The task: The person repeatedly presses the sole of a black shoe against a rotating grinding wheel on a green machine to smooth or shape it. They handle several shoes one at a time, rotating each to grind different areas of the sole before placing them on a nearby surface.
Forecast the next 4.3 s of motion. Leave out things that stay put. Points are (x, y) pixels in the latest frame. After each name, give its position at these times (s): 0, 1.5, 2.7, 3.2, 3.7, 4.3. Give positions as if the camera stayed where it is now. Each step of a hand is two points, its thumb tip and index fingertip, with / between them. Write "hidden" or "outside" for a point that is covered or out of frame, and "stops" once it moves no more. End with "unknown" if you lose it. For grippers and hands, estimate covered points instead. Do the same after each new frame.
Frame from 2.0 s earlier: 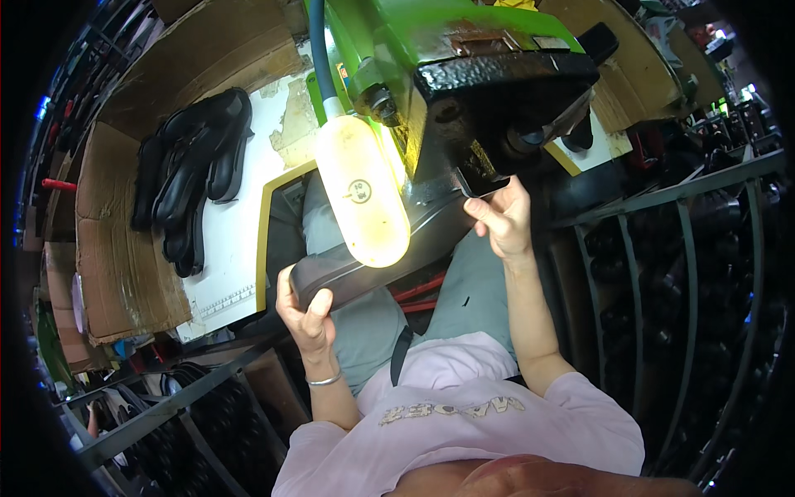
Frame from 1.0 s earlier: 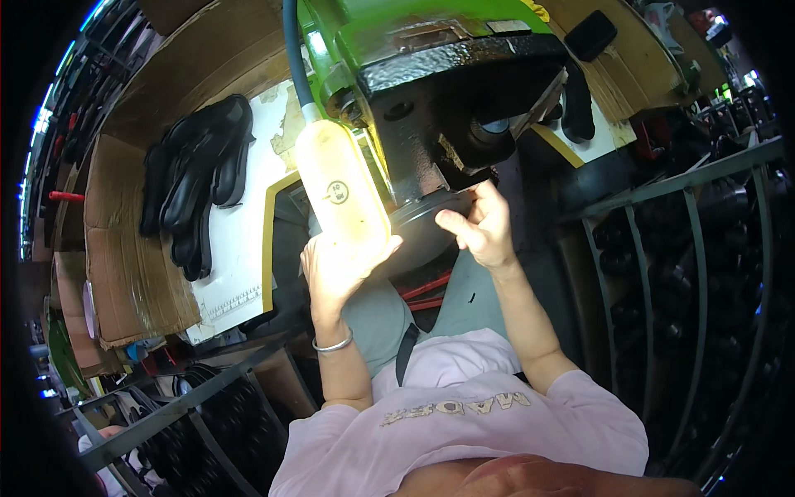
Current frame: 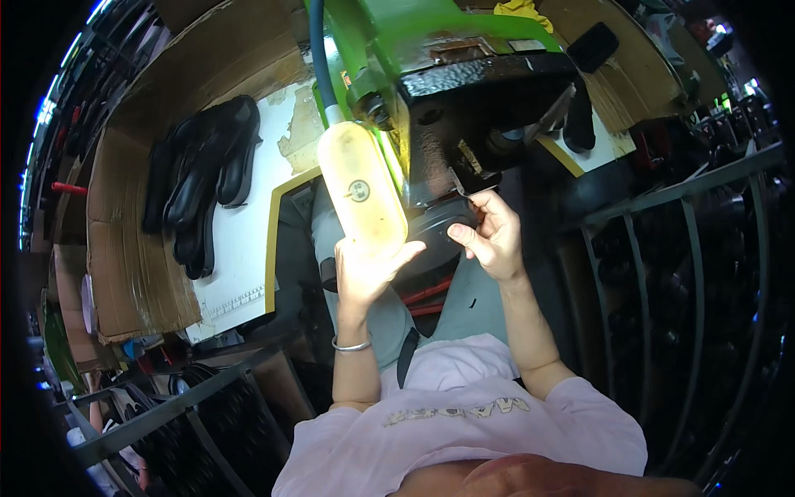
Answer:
black shoe sole: (410, 239) (472, 217) (466, 214) (470, 204) (455, 217) (434, 220)
left hand: (421, 244)/(398, 243) (410, 237)/(396, 225) (406, 245)/(395, 234) (419, 231)/(403, 217) (411, 249)/(391, 239) (402, 243)/(386, 236)
right hand: (451, 226)/(461, 207) (538, 210)/(546, 185) (529, 204)/(542, 161) (526, 192)/(541, 149) (496, 222)/(515, 166) (468, 225)/(487, 168)

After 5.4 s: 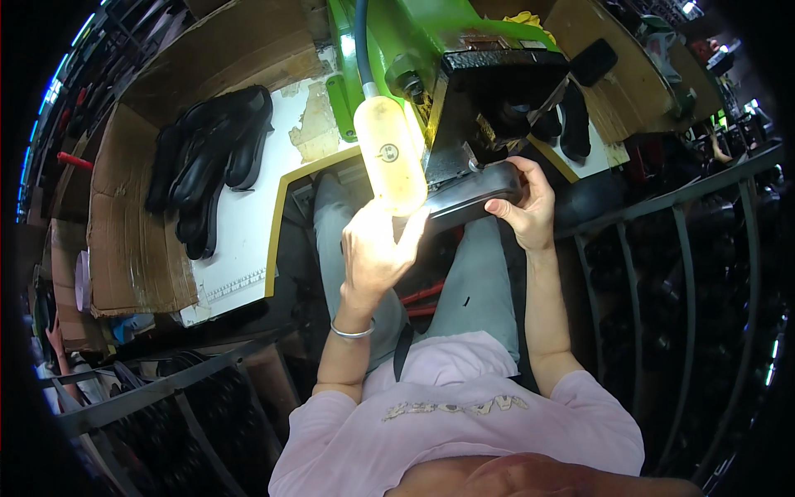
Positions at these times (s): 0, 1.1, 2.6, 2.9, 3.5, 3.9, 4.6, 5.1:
black shoe sole: (450, 201) (596, 173) hidden hidden hidden hidden hidden hidden
black shoe sole: (248, 147) (248, 147) (452, 251) (468, 238) (454, 218) (426, 231) (423, 232) (438, 223)
left hand: (415, 211)/(407, 203) (281, 201)/(259, 189) (464, 228)/(455, 202) (453, 243)/(435, 217) (403, 253)/(379, 227) (359, 279)/(343, 242) (363, 256)/(351, 238) (381, 224)/(386, 223)
right hand: (484, 205)/(501, 164) (598, 205)/(643, 191) (439, 309)/(433, 279) (512, 261)/(512, 235) (526, 185)/(533, 159) (484, 201)/(498, 171) (490, 201)/(502, 183) (483, 207)/(498, 185)

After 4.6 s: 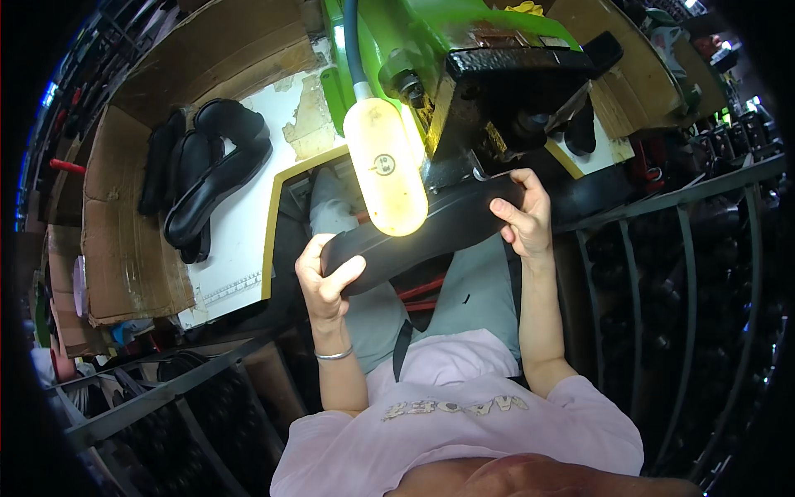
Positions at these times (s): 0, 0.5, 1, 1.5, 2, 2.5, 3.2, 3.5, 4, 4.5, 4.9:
black shoe sole: (422, 231) (437, 223) (452, 212) (429, 227) (422, 229) (438, 227) (449, 232) (477, 237) (493, 206) (481, 200) (473, 202)
left hand: (360, 260)/(347, 242) (378, 226)/(384, 224) (429, 235)/(409, 211) (406, 239)/(398, 220) (398, 258)/(389, 237) (419, 225)/(410, 223) (454, 218)/(445, 206) (459, 234)/(446, 215) (442, 221)/(429, 205) (434, 230)/(418, 217) (410, 230)/(396, 209)
right hand: (493, 202)/(505, 182) (485, 210)/(502, 186) (504, 183)/(513, 169) (477, 199)/(487, 182) (446, 219)/(461, 195) (468, 212)/(478, 192) (439, 294)/(434, 263) (524, 262)/(527, 240) (562, 183)/(564, 158) (558, 181)/(568, 143) (543, 176)/(553, 138)

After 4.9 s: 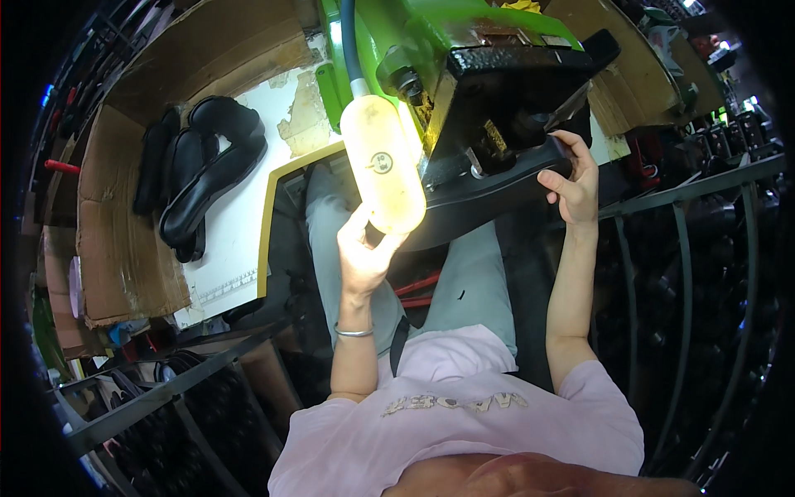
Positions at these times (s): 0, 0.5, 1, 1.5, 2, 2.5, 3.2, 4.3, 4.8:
black shoe sole: (470, 199) (430, 216) (453, 200) (399, 228) (419, 211) (413, 234) (384, 237) (415, 226) (411, 227)
left hand: (406, 227)/(392, 206) (358, 248)/(348, 229) (429, 221)/(392, 204) (358, 238)/(333, 226) (410, 238)/(385, 207) (412, 257)/(386, 232) (291, 273)/(294, 224) (367, 279)/(333, 261) (346, 267)/(327, 257)
right hand: (540, 174)/(550, 135) (496, 195)/(512, 150) (502, 195)/(522, 153) (445, 223)/(467, 183) (443, 226)/(469, 182) (401, 242)/(441, 191) (453, 246)/(464, 230) (495, 191)/(497, 169) (481, 184)/(487, 173)

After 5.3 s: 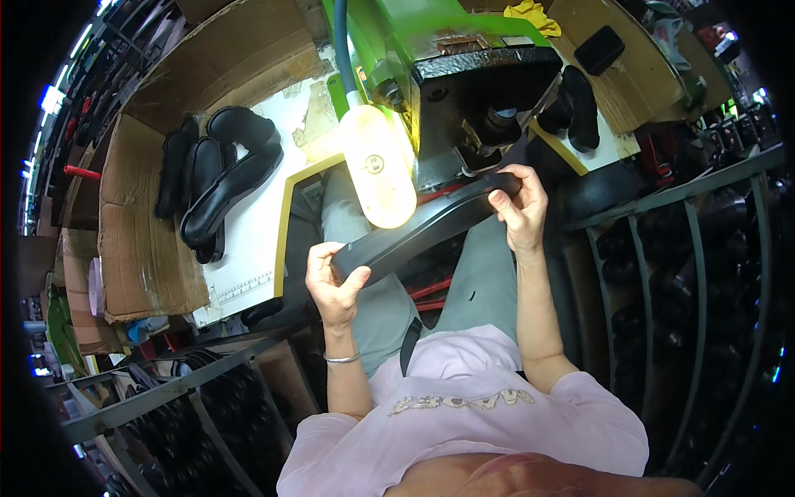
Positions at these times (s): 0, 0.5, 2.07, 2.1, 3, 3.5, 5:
black shoe sole: (425, 226) (414, 235) (510, 211) (495, 216) (598, 168) (576, 108) hidden
left hand: (368, 266)/(340, 247) (343, 267)/(333, 255) (426, 278)/(403, 269) (425, 277)/(403, 269) (537, 241)/(550, 234) outside/(427, 467) outside
right hand: (490, 193)/(500, 175) (467, 190)/(476, 176) (524, 220)/(542, 182) (520, 221)/(539, 185) (590, 200)/(596, 171) (583, 120)/(583, 117) (559, 209)/(564, 204)

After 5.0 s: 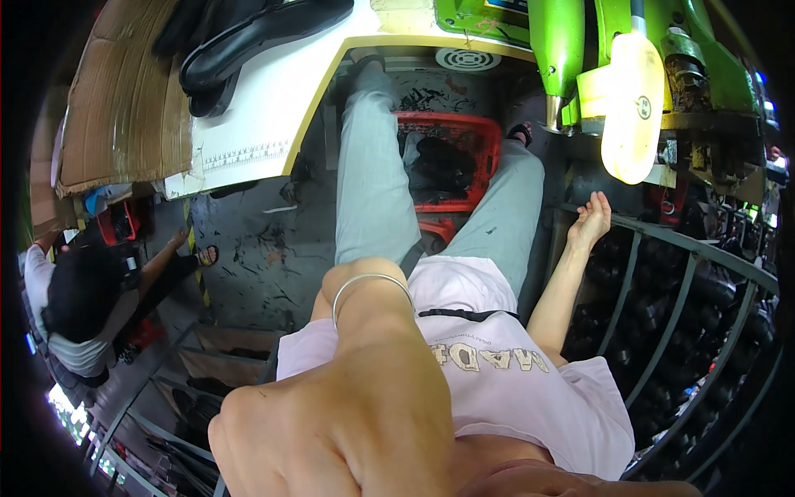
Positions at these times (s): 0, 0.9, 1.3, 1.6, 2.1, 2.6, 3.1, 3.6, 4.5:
black shoe sole: hidden (658, 123) (669, 132) (684, 145) stops
black shoe sole: hidden outside (392, 189) (498, 190) (516, 186) (548, 177) (534, 160) (559, 160) (532, 157)
left hand: outside (257, 25)/(234, 26) (307, 207)/(312, 174) (435, 149)/(446, 140) (547, 172)/(547, 147) (516, 184)/(512, 156) (480, 177)/(462, 133) (518, 173)/(508, 137) (488, 179)/(461, 152)
right hand: (594, 193)/(599, 192) (648, 111)/(658, 109) (666, 104)/(666, 107) (542, 223)/(547, 187) (462, 249)/(459, 219) (589, 211)/(594, 191) (595, 168)/(604, 147) (620, 162)/(627, 145) (570, 161)/(586, 148)

